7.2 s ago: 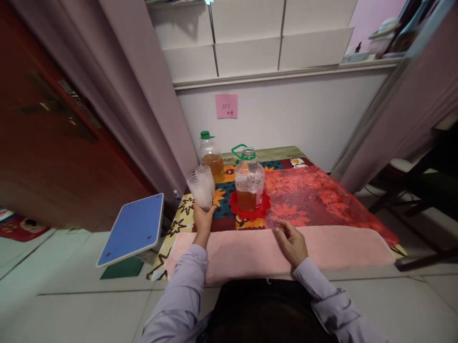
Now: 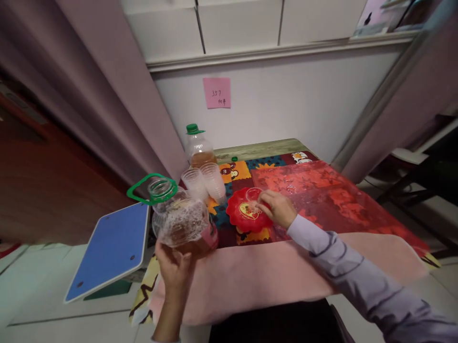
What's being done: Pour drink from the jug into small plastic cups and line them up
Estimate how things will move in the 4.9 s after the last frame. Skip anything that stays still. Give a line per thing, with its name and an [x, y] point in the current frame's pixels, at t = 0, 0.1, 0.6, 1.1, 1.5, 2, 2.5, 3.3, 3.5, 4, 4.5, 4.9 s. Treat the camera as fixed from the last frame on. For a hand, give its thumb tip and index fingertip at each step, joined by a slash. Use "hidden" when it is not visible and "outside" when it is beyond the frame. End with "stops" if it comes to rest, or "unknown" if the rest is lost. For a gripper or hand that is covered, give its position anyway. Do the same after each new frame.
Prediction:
red scalloped plastic bowl: [249, 210] [249, 210] [252, 209] [258, 204] [258, 205] [262, 208] stops
small clear plastic cup: [253, 200] [254, 203] [273, 201] [273, 201] [273, 201] [273, 201] [269, 203] [263, 203] [259, 202] stops
right hand: [256, 202]/[258, 205] [256, 206]/[257, 208] [275, 198]/[273, 197] [277, 200]/[276, 197] [276, 204]/[275, 199] [278, 205]/[278, 202] [264, 212]/[268, 195] [268, 209]/[269, 211] [267, 211]/[264, 210] [269, 209]/[268, 209] [239, 246]/[235, 227] [214, 257]/[211, 216]

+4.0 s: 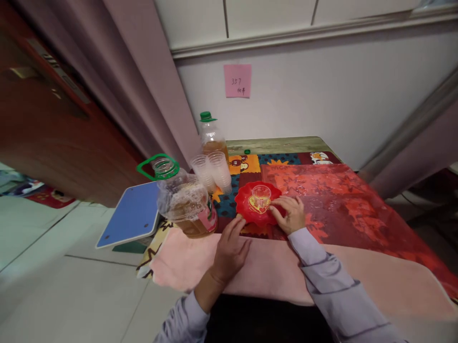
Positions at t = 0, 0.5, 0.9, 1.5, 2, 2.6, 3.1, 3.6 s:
open plastic jug with green handle: [187, 203] [185, 205] [189, 204] [190, 215] [196, 215] [190, 199] [182, 199] [182, 199]
left hand: [246, 239]/[246, 223] [188, 232]/[162, 205] [197, 222]/[185, 200] [193, 237]/[175, 210] [197, 237]/[180, 209] [197, 213]/[190, 193] [206, 240]/[214, 242] [244, 129]/[259, 175]
right hand: [271, 206]/[270, 205] [230, 235]/[230, 216] [206, 239]/[212, 202] [213, 251]/[214, 204] [214, 250]/[213, 205] [214, 241]/[214, 208] [265, 202]/[257, 222] [305, 124]/[281, 170]

